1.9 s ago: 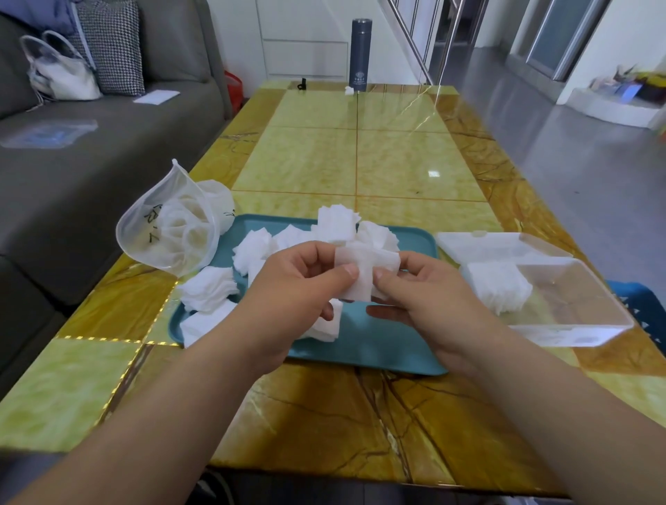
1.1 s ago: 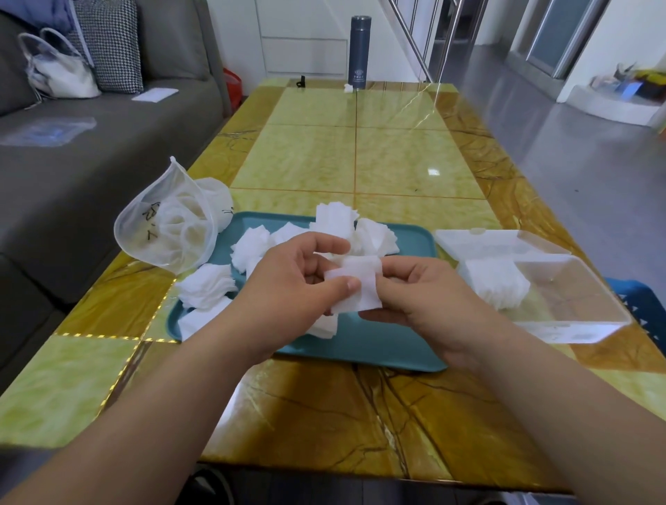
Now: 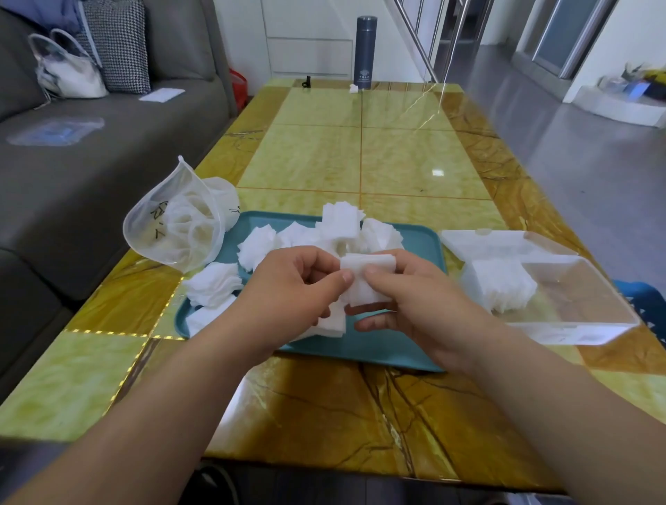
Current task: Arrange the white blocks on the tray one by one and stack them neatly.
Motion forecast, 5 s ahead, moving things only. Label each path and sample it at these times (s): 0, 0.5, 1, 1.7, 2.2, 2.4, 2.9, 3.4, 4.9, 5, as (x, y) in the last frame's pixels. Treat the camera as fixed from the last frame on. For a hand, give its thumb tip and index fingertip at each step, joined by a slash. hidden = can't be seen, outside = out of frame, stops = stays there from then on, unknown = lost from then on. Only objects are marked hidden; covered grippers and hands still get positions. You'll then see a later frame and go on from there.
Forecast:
stack of white cotton pads: (366, 276) (368, 268) (381, 276) (383, 268) (356, 273) (355, 274) (385, 296) (383, 309) (391, 274) (390, 273)
white cotton pads: hidden (325, 314) (331, 305) (330, 273) (352, 273) (351, 274) hidden hidden hidden hidden
left hand: (346, 272)/(343, 279) (332, 316)/(323, 289) (342, 311)/(322, 283) (322, 268)/(325, 260) (339, 272)/(336, 258) (339, 272)/(336, 257) (375, 307)/(370, 305) (378, 323)/(376, 319) (327, 269)/(322, 269) (325, 266)/(324, 267)
right hand: (365, 267)/(356, 267) (361, 273)/(359, 262) (375, 279)/(374, 269) (379, 270)/(378, 261) (363, 282)/(341, 266) (364, 277)/(340, 268) (392, 312)/(375, 298) (397, 328)/(389, 277) (389, 283)/(390, 276) (389, 282)/(388, 277)

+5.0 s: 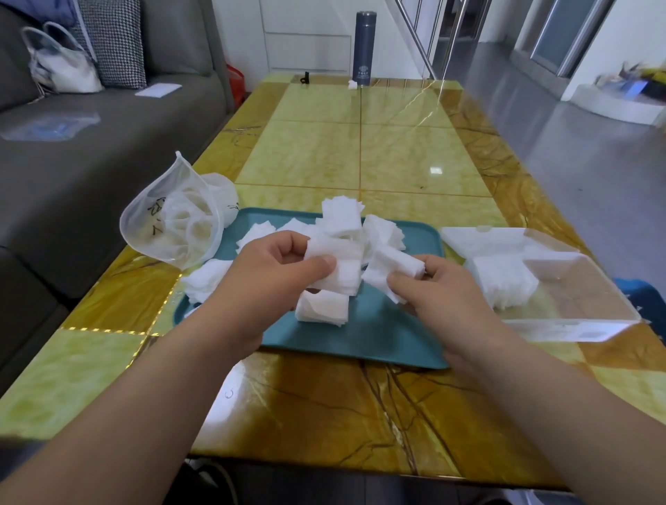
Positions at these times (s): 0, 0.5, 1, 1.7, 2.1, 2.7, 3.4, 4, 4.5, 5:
stack of white cotton pads: (391, 270) (369, 277) (376, 288) (381, 302) (370, 293) (385, 279) (379, 279) (387, 259) (365, 272) (388, 306)
white cotton pads: (335, 264) (364, 277) hidden hidden hidden hidden hidden hidden hidden hidden
white cotton pads: hidden hidden hidden hidden hidden (329, 299) (327, 300) (367, 282) (359, 277) hidden
left hand: (326, 262)/(325, 264) (353, 287)/(352, 275) (372, 304)/(365, 267) (382, 322)/(375, 308) (364, 298)/(364, 286) (343, 300)/(318, 274) (318, 300)/(321, 275) (351, 276)/(354, 275) (352, 270)/(344, 270) (379, 323)/(375, 307)
right hand: (390, 278)/(389, 274) (379, 294)/(356, 270) (374, 309)/(372, 285) (391, 284)/(386, 253) (378, 317)/(366, 258) (389, 288)/(385, 263) (380, 290)/(377, 265) (382, 280)/(390, 244) (369, 285)/(369, 244) (404, 322)/(384, 276)

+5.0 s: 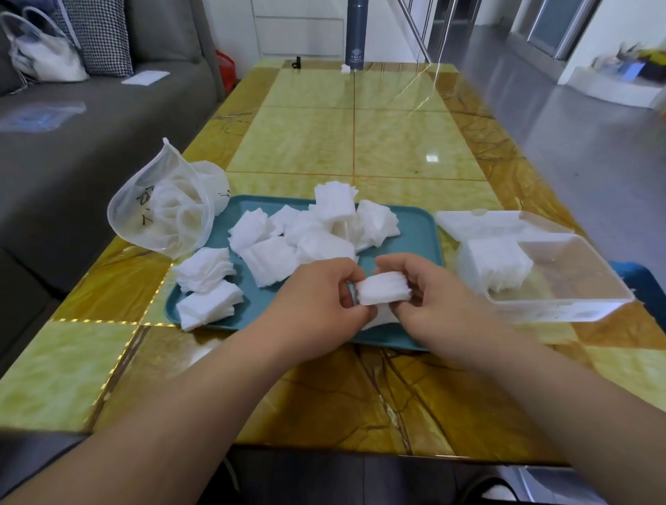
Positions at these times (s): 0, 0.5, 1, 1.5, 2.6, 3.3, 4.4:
stack of white cotton pads: (382, 291) (384, 277) (530, 229) (543, 255) (531, 278) (539, 278) (539, 278)
small stack of white cotton pads: (381, 317) (381, 317) (381, 317) (381, 317) (381, 317) (320, 288) (378, 254)
left hand: (373, 307)/(368, 291) (390, 292)/(377, 278) (502, 235)/(497, 218) (497, 292)/(517, 258) (476, 281)/(483, 261) (324, 288)/(315, 258) (326, 304)/(348, 273)
right hand: (399, 306)/(377, 260) (391, 289)/(393, 235) (539, 229)/(534, 231) (543, 257)/(570, 264) (574, 289)/(569, 282) (350, 292)/(349, 279) (390, 253)/(390, 252)

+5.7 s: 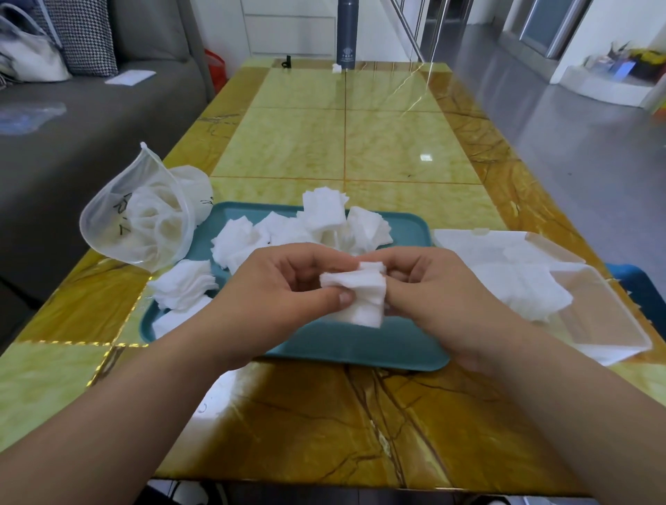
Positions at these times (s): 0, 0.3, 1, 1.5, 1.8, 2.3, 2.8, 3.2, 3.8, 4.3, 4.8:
small stack of white cotton pads: (360, 292) (351, 284) (348, 293) (378, 252) (388, 249) (381, 278) (371, 274) (354, 280) (356, 284) (354, 275) (360, 263)
thick bunch of white cotton pads: (324, 206) (324, 206) (324, 206) (333, 213) (329, 203) (346, 311) (357, 280) (353, 281) hidden hidden hidden
left hand: (342, 299)/(351, 272) (346, 288)/(331, 275) (340, 301)/(338, 295) (320, 227)/(328, 214) (309, 198)/(316, 209) (345, 311)/(340, 316) (334, 273)/(344, 267) (335, 273)/(333, 272) (354, 304)/(361, 280) (349, 263)/(355, 278) (361, 290)/(365, 267)
right hand: (365, 281)/(353, 266) (368, 287)/(344, 267) (360, 302)/(341, 287) (382, 259)/(383, 249) (391, 255)/(394, 244) (387, 279)/(381, 269) (374, 283)/(367, 264) (367, 291)/(344, 273) (375, 306)/(353, 233) (369, 287)/(350, 255) (374, 273)/(367, 232)

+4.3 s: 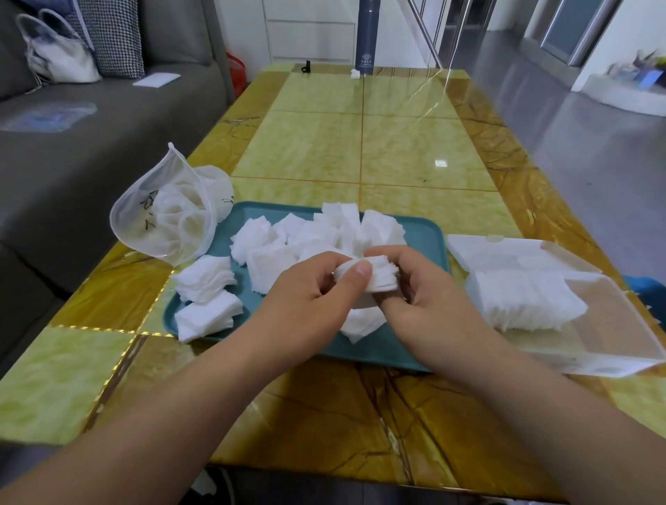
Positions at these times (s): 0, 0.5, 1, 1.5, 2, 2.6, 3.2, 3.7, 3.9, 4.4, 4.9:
small stack of white cotton pads: (369, 275) (376, 264) (382, 266) (539, 261) (613, 285) (562, 303) (573, 302) (584, 302) stops
thin white cotton pad: (362, 323) (362, 323) (362, 323) (362, 323) (362, 323) (362, 323) (362, 323) (359, 321) (350, 302) (357, 282) (359, 268)
left hand: (365, 264)/(370, 278) (376, 290)/(380, 268) (378, 281)/(384, 276) (512, 253)/(517, 260) (562, 321)/(561, 303) (525, 317)/(522, 304) (363, 292)/(362, 283) (360, 321)/(343, 313) (354, 306)/(347, 287) (347, 265)/(359, 277) (338, 256)/(350, 254)
right hand: (383, 288)/(365, 257) (389, 274)/(383, 234) (396, 273)/(392, 237) (535, 261)/(532, 255) (605, 282)/(622, 274) (577, 315)/(570, 299) (480, 278)/(495, 263) (377, 314)/(381, 302) (354, 320)/(362, 308) (370, 292)/(362, 285) (381, 278)/(372, 274)

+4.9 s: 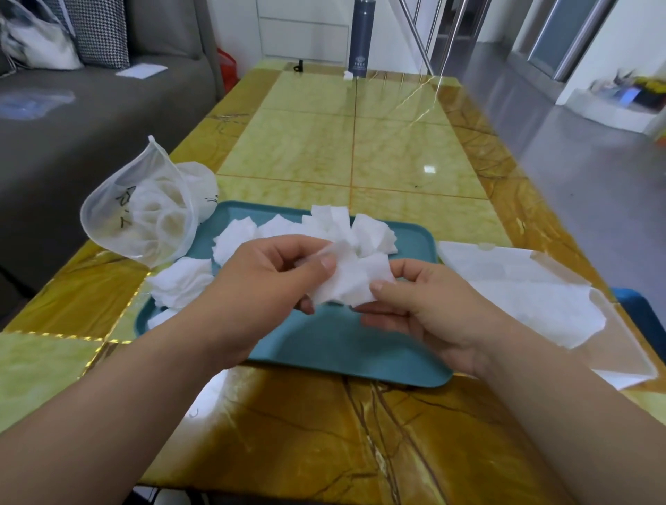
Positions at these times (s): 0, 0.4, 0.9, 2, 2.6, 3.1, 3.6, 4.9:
thin white cotton pad: (349, 276) (344, 284) (347, 286) (357, 270) (356, 266) (370, 257) (366, 261) (358, 267)
left hand: (327, 262)/(340, 260) (342, 275)/(337, 273) (346, 278)/(344, 275) (335, 280)/(342, 280) (326, 274)/(332, 280) (310, 264)/(314, 268) (330, 277)/(356, 273) (344, 271)/(335, 261)
right hand: (372, 287)/(363, 282) (352, 285)/(332, 280) (352, 292)/(331, 281) (370, 269)/(350, 270) (369, 270)/(375, 273) (387, 262)/(399, 266) (365, 279)/(351, 263) (366, 267)/(349, 267)

